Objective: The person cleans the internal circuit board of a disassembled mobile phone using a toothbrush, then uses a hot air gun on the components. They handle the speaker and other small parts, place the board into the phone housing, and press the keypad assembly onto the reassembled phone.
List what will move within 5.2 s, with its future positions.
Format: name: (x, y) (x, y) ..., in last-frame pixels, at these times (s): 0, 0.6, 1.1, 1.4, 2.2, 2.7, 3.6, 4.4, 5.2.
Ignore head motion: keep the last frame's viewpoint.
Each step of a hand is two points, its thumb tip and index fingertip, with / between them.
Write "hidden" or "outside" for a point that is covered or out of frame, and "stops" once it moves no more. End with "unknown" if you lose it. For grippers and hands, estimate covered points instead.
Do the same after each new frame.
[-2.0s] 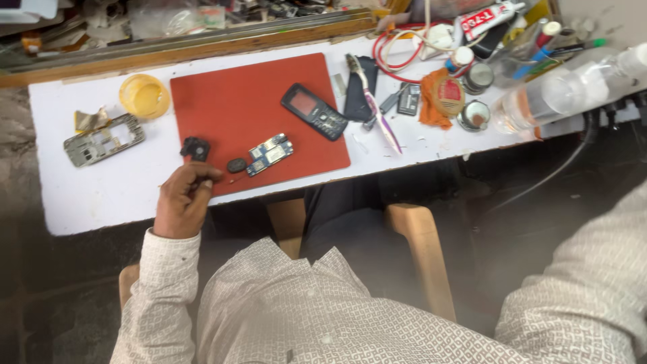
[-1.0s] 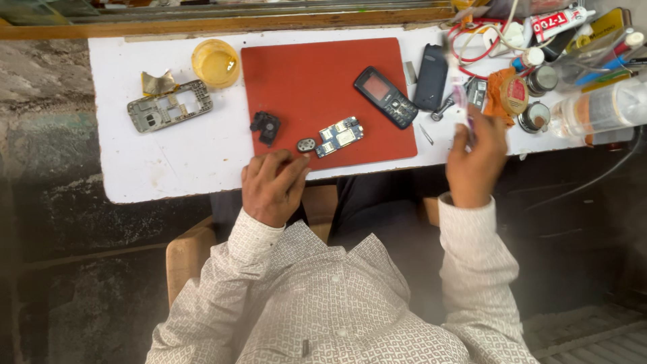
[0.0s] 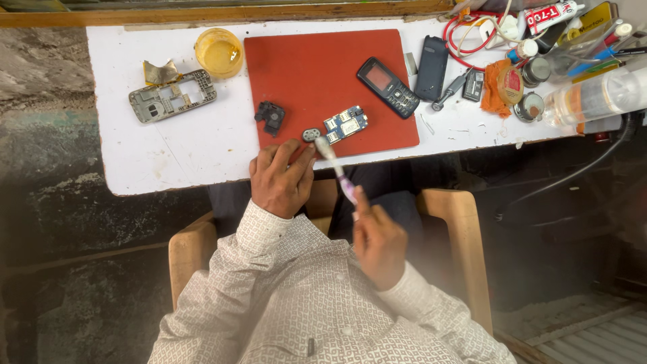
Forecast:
white and purple toothbrush: (344, 182) (356, 181) (369, 185) (425, 180) (645, 192) outside outside outside (376, 224)
left hand: (310, 160)/(310, 146) (310, 161)/(310, 146) (309, 161)/(310, 146) (308, 161)/(308, 145) (302, 162)/(300, 146) (295, 160)/(293, 146) (292, 162)/(289, 149) (295, 160)/(294, 146) (302, 162)/(304, 148)
right hand: (362, 216)/(360, 188) (362, 215)/(359, 188) (377, 220)/(377, 194) (417, 200)/(420, 179) outside outside outside outside (371, 243)/(364, 217)

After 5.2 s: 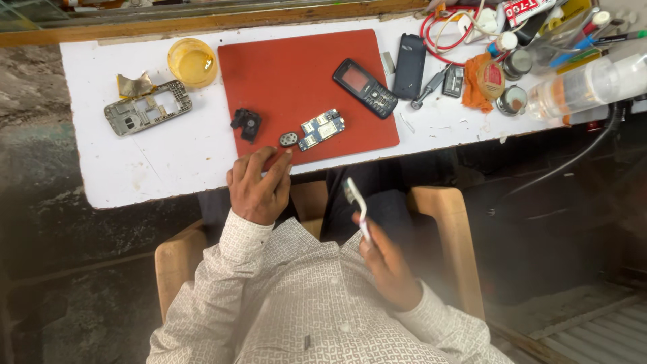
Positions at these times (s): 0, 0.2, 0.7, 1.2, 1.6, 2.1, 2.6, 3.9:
white and purple toothbrush: (364, 224) (357, 189) (322, 179) (325, 175) (335, 184) (329, 180) (337, 167) (442, 63)
right hand: (361, 244)/(353, 218) (367, 212)/(362, 187) (348, 205)/(338, 175) (349, 203)/(338, 175) (355, 205)/(344, 179) (350, 202)/(342, 176) (356, 196)/(347, 168) (447, 90)/(449, 76)

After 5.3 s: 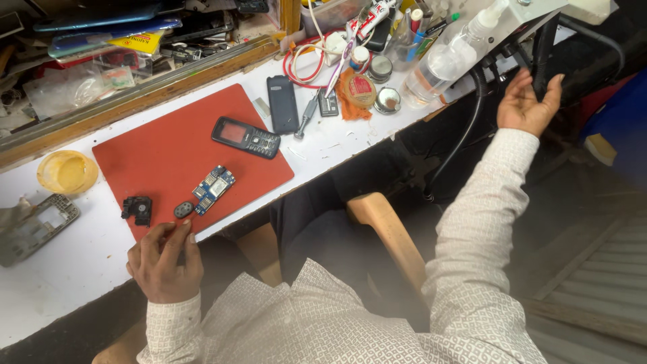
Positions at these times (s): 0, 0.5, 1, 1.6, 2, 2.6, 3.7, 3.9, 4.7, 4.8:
black hot air gun: (543, 53) (565, 35) (498, 137) (306, 243) (307, 231) (303, 229) (297, 224) stops
left hand: (191, 234)/(187, 221) (193, 238)/(189, 225) (204, 237)/(199, 225) (211, 238)/(214, 216) (197, 238)/(199, 219) (203, 234)/(198, 221) stops
right hand: (572, 59)/(529, 56) (617, 11)/outside (499, 181)/(487, 145) (321, 262)/(311, 230) (309, 247)/(303, 216) (303, 247)/(297, 216) (300, 243)/(295, 212) stops

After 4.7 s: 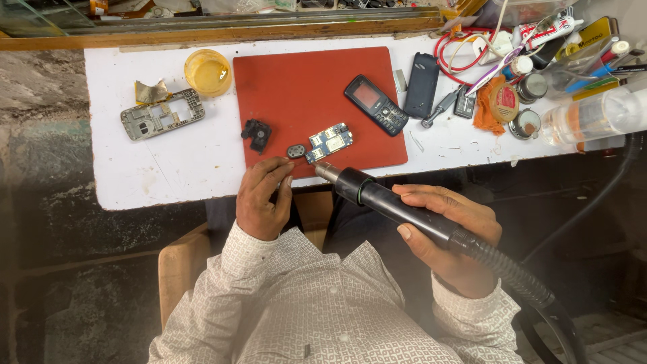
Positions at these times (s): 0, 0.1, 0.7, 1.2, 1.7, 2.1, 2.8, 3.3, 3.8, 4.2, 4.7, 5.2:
black hot air gun: (404, 212) (403, 213) (620, 207) outside outside outside hidden hidden hidden hidden hidden hidden
left hand: (288, 177)/(290, 164) (287, 177)/(290, 163) (303, 180)/(300, 158) (293, 176)/(290, 156) (281, 176)/(270, 152) (281, 176)/(270, 154) (286, 179)/(278, 158) (287, 173)/(277, 149) (286, 170)/(276, 149) (288, 191)/(282, 176) (250, 152)/(234, 130) (268, 141)/(251, 109)
right hand: (399, 229)/(405, 197) (399, 229)/(404, 196) outside outside outside outside outside (465, 168)/(466, 168) (349, 212)/(354, 206) (374, 205)/(375, 210) (353, 168)/(355, 151) (328, 150)/(318, 124)

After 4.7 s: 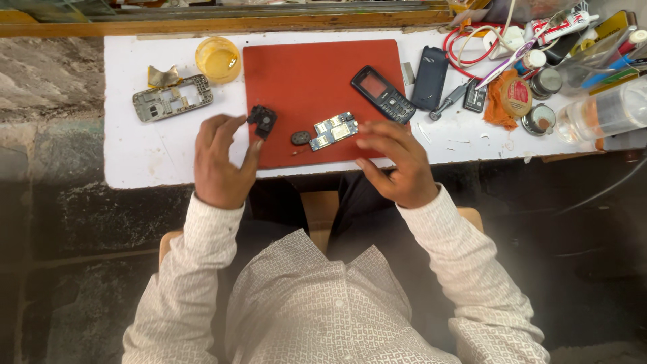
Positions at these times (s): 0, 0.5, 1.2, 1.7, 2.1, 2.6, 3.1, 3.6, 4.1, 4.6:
blue phone circuit board: (334, 130) (331, 135) (366, 111) (379, 104) (361, 122) (341, 142) (342, 146) (349, 145) (351, 146) (359, 138)
small oval speaker: (300, 138) (300, 138) (345, 92) (358, 88) (337, 114) (310, 139) (302, 135) (308, 134) (310, 132) (322, 134)
small black plastic speaker housing: (262, 120) (266, 120) (282, 119) (284, 118) (278, 118) stops
left hand: (256, 143)/(242, 119) (275, 134)/(260, 101) (292, 130)/(284, 112) (294, 131)/(289, 115) (306, 133)/(293, 106) (306, 137)/(307, 131) (294, 128)/(294, 118) (309, 144)/(308, 122) (302, 133)/(309, 130) (299, 134)/(302, 119)
right hand: (359, 161)/(360, 142) (334, 144)/(325, 117) (382, 105)/(372, 85) (387, 104)/(374, 87) (367, 122)/(355, 105) (347, 142)/(333, 122) (351, 144)/(336, 127) (360, 139)/(341, 123) (362, 139)/(343, 122) (367, 136)/(354, 120)

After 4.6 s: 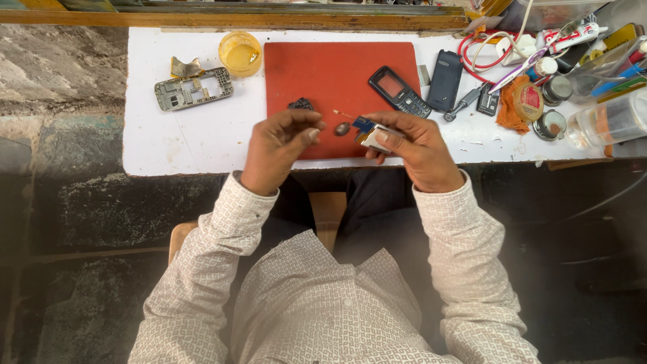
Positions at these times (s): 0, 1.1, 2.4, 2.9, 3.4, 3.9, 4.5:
blue phone circuit board: (375, 135) (403, 116) (424, 110) (390, 121) (363, 125) (408, 119) (415, 120)
small oval speaker: (342, 128) hidden (398, 97) (357, 118) (332, 122) (380, 120) (387, 114)
small black plastic speaker housing: (301, 106) (301, 106) (301, 106) (301, 106) (301, 106) (302, 73) (296, 84)
grey phone housing frame: (193, 89) (193, 89) (334, 113) (344, 127) (335, 131) (345, 126) (345, 126)
left hand: (314, 131)/(317, 116) (202, 103)/(167, 71) (324, 129)/(318, 98) (332, 149)/(325, 106) (331, 139)/(327, 116) (298, 86)/(298, 61) (302, 86)/(293, 65)
right hand: (381, 135)/(369, 119) (412, 119)/(403, 99) (426, 125)/(427, 93) (385, 144)/(385, 99) (357, 148)/(357, 109) (396, 140)/(398, 106) (404, 140)/(406, 109)

